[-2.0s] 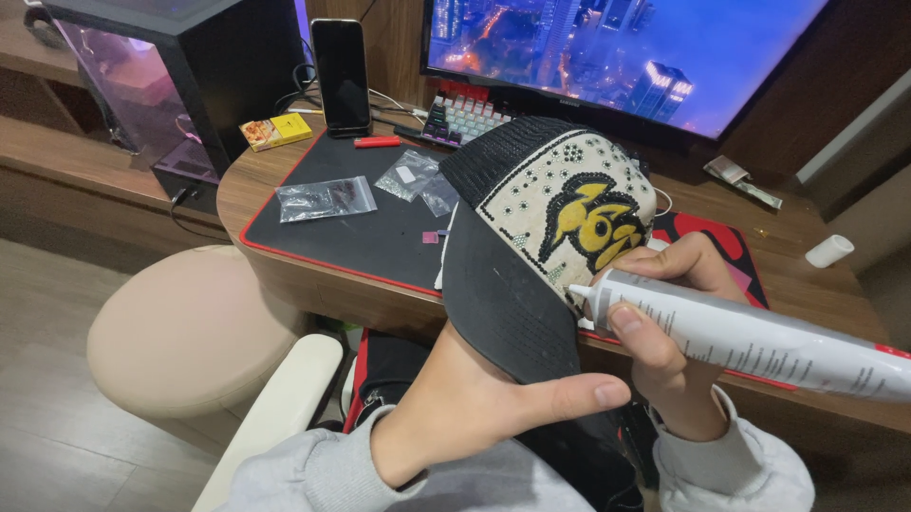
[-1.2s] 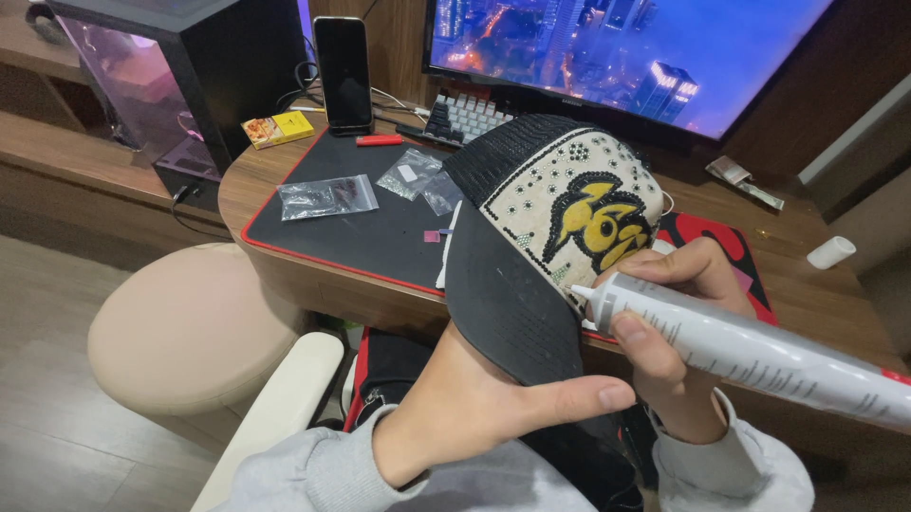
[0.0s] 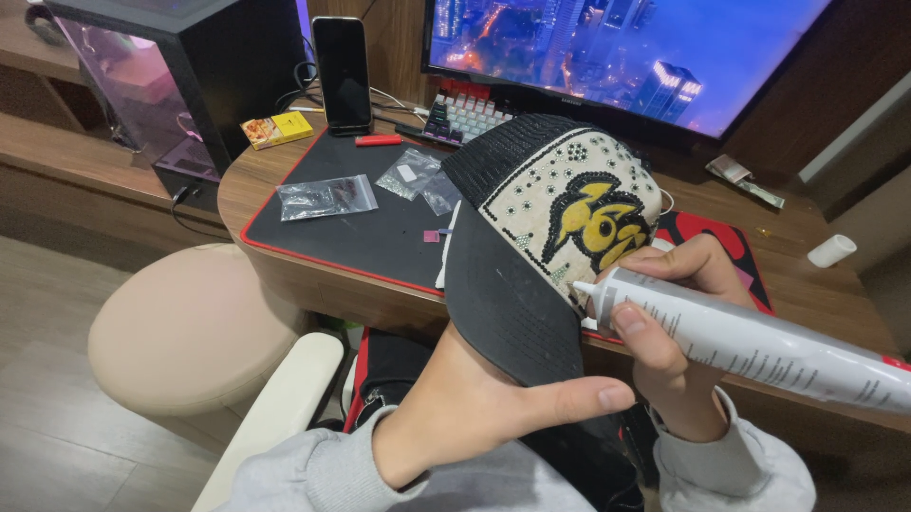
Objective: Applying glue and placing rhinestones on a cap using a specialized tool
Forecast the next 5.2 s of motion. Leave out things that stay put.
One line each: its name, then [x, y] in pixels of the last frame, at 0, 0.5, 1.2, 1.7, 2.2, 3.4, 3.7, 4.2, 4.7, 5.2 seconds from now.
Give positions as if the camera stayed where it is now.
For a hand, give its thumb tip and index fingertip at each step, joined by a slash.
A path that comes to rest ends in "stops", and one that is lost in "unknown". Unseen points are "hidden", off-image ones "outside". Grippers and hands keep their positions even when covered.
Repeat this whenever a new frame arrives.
black and cream cap with yellow lettering: [544, 242] [544, 242] [545, 240] [548, 242] [469, 193] [378, 141] [383, 142] [375, 137] [465, 186] [546, 239]
silver glue tube: [747, 343] [747, 347] [748, 339] [751, 341] [772, 226] [568, 203] [568, 217] [588, 218] [588, 218] hidden
white cotton swab: hidden hidden hidden hidden [626, 291] [626, 291] [626, 291] [626, 291] [619, 280] [640, 272]
left hand: [626, 394]/[612, 264] [624, 393]/[605, 259] [623, 393]/[612, 262] [626, 391]/[610, 264] [497, 237]/[463, 155] [370, 170]/[350, 125] [380, 170]/[359, 131] [368, 168]/[348, 133] [475, 234]/[443, 151] [596, 380]/[579, 249]
right hand: [626, 311]/[648, 283] [622, 315]/[643, 285] [628, 309]/[650, 282] [633, 310]/[651, 281] [682, 185]/[724, 149] [560, 218]/[545, 187] [580, 228]/[548, 204] [616, 212]/[605, 208] [616, 281]/[625, 284] [640, 275]/[652, 276]

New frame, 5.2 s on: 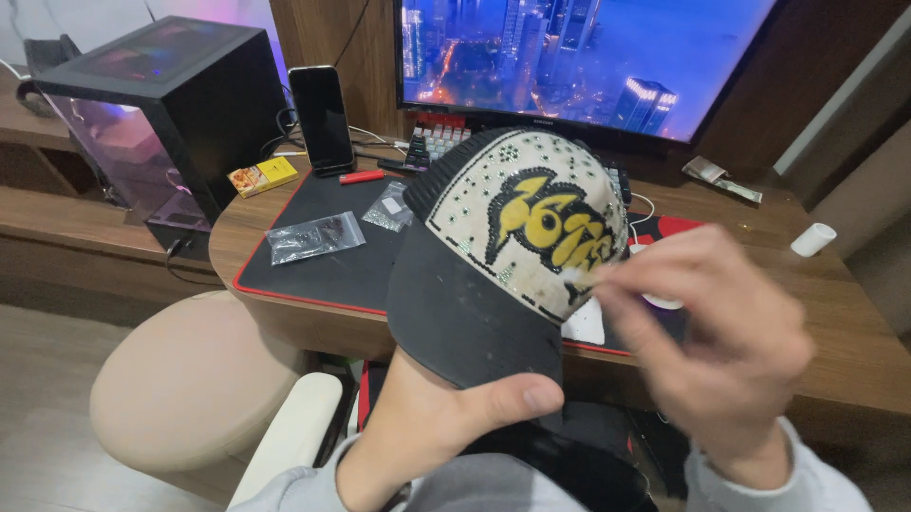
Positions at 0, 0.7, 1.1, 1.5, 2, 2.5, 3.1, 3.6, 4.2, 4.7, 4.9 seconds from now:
black and cream cap with yellow lettering: [501, 256] [504, 269] [507, 271] [509, 272] [509, 275] stops
white cotton swab: [591, 279] [548, 304] [548, 309] [546, 307] [551, 312] stops
left hand: [557, 384]/[535, 262] [574, 413]/[549, 277] [580, 422]/[551, 275] [581, 424]/[556, 280] [581, 428]/[563, 287] [582, 430]/[565, 290] [577, 429]/[559, 287] stops
right hand: [596, 281]/[606, 281] [564, 307]/[569, 301] [564, 309]/[567, 306] [561, 309]/[567, 305] [567, 311]/[572, 308] stops

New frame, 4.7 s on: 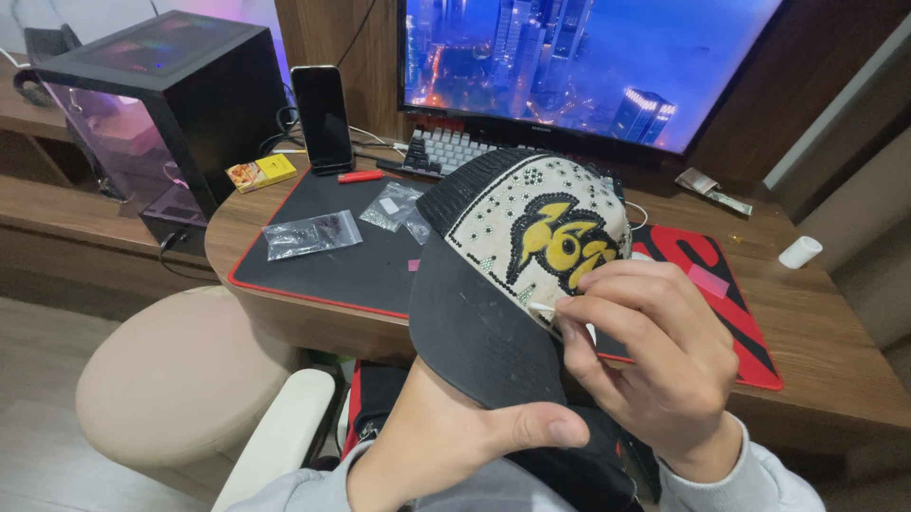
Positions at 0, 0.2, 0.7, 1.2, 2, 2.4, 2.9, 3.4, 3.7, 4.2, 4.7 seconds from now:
black and cream cap with yellow lettering: [514, 276] [515, 276] [528, 297] [516, 290] [512, 287] [511, 287] [435, 209] [368, 138] [374, 140] [375, 153] [385, 156]
white cotton swab: [549, 309] [553, 306] [585, 299] [574, 300] [545, 304] [554, 298] [659, 205] [596, 275] [585, 272] [594, 275] [605, 278]
white rhinestone picker pen with pink end: hidden hidden hidden hidden hidden hidden [560, 286] [560, 286] [560, 286] [560, 288] [606, 245]
left hand: [576, 421]/[557, 283] [576, 424]/[558, 285] [454, 321]/[489, 249] [479, 313]/[492, 252] [507, 347]/[508, 279] [509, 341]/[511, 272] [375, 249]/[381, 197] [238, 234]/[269, 125] [222, 159]/[311, 75] [246, 182]/[307, 96] [268, 176]/[331, 100]
right hand: [565, 310]/[570, 306] [566, 308]/[572, 303] [603, 295]/[606, 297] [590, 302]/[593, 299] [554, 314]/[560, 302] [567, 303]/[572, 297] [666, 215]/[665, 225] [595, 270]/[596, 271] [576, 276]/[576, 274] [570, 272]/[556, 266] [626, 232]/[618, 222]

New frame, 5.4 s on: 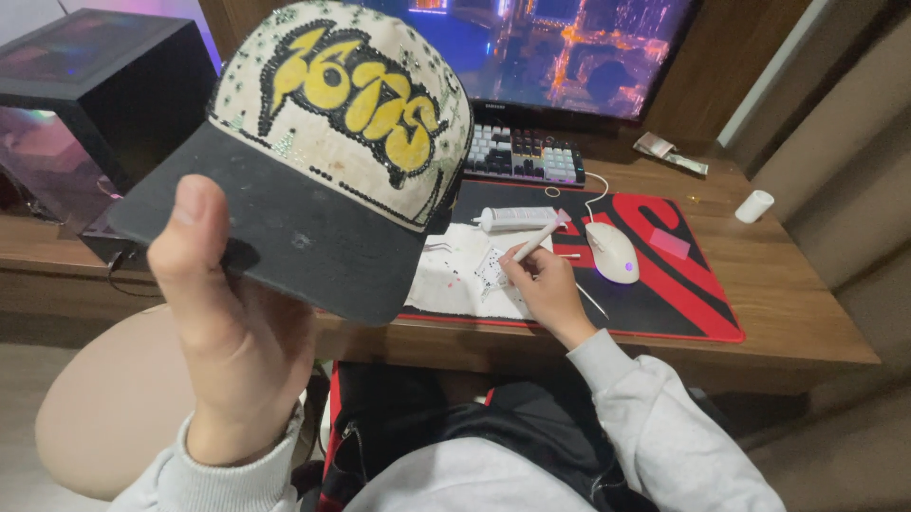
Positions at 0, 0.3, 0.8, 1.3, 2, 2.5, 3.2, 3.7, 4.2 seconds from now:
black and cream cap with yellow lettering: [316, 159] [320, 163] [329, 162] [346, 170] [397, 191] [499, 228] [520, 260] stops
white rhinestone picker pen with pink end: [537, 239] [530, 241] [529, 240] [557, 226] [589, 220] [751, 231] [731, 297] [730, 304] [729, 305]
left hand: [187, 195]/[244, 109] [186, 194]/[240, 103] [202, 194]/[214, 117] [252, 196]/[279, 130] [351, 189]/[376, 151] [556, 358]/[538, 242] [605, 439]/[592, 293] stops
right hand: [504, 260]/[503, 261] [500, 262]/[501, 265] [499, 263]/[500, 267] [518, 245]/[515, 248] [573, 207]/[561, 213] [636, 243]/[637, 240] [593, 289]/[597, 287] stops

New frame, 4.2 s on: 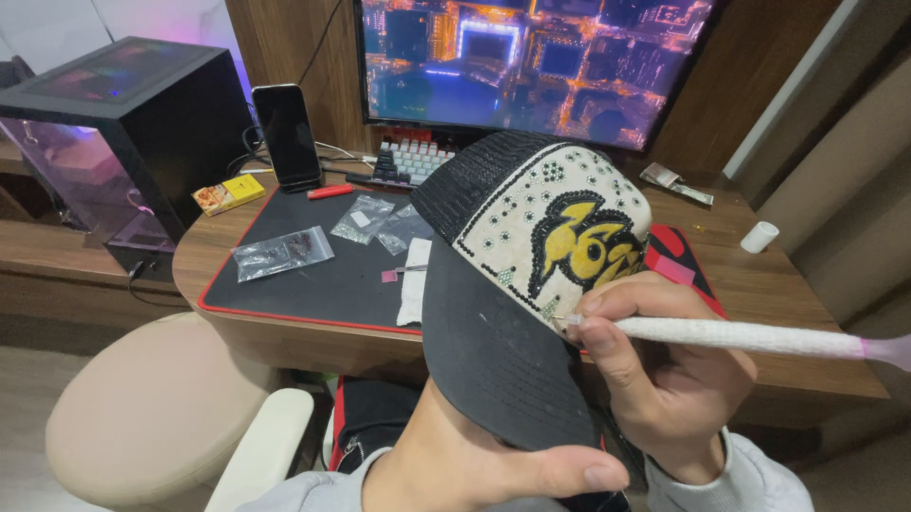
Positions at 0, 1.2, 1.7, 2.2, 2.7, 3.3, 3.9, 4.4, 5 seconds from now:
black and cream cap with yellow lettering: [527, 284] [506, 250] [431, 204] [382, 194] [392, 198] [404, 203] [407, 204] [485, 248] [520, 288]
white rhinestone picker pen with pink end: [737, 336] [729, 259] [688, 215] [550, 259] [547, 261] [544, 262] [586, 238] [686, 231] [753, 385]
left hand: [614, 466]/[599, 314] [567, 373]/[554, 292] [486, 295]/[458, 245] [428, 267]/[383, 214] [438, 267]/[387, 204] [446, 269]/[399, 208] [453, 270]/[430, 235] [553, 359]/[525, 274] [648, 489]/[609, 278]
right hand: [593, 317]/[598, 310] [627, 254]/[624, 262] [615, 210]/[615, 220] [515, 276]/[517, 279] [512, 277]/[515, 280] [511, 279]/[514, 283] [551, 243]/[548, 254] [642, 239]/[632, 259] [608, 357]/[607, 343]

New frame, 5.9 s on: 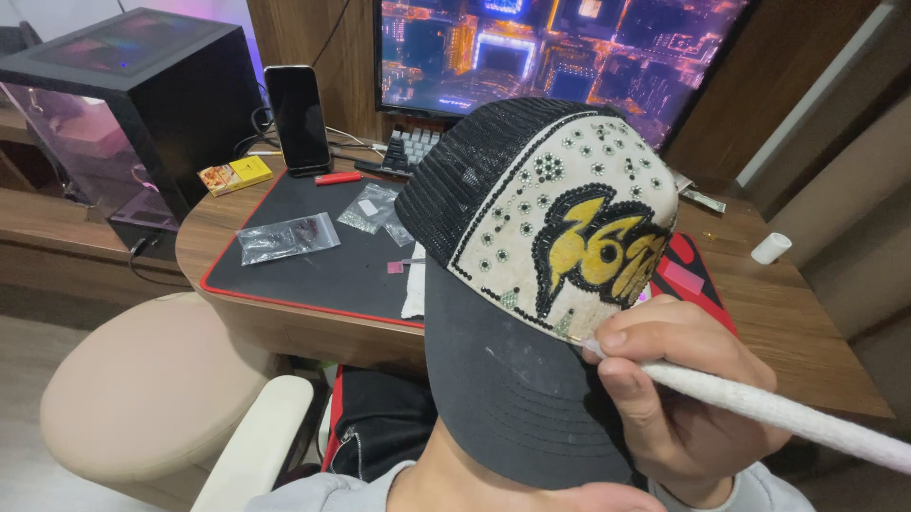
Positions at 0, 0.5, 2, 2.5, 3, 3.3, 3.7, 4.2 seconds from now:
black and cream cap with yellow lettering: hidden hidden [399, 160] [414, 171] [424, 175] [423, 177] [462, 204] [529, 266]
white rhinestone picker pen with pink end: [762, 405] [778, 383] [566, 257] [558, 259] [553, 261] [553, 261] [727, 226] [748, 350]
right hand: [615, 360]/[616, 345] [656, 359]/[653, 341] [524, 273]/[529, 274] [520, 275]/[523, 277] [519, 278]/[521, 278] [520, 278]/[522, 278] [651, 215]/[644, 225] [613, 315]/[613, 310]

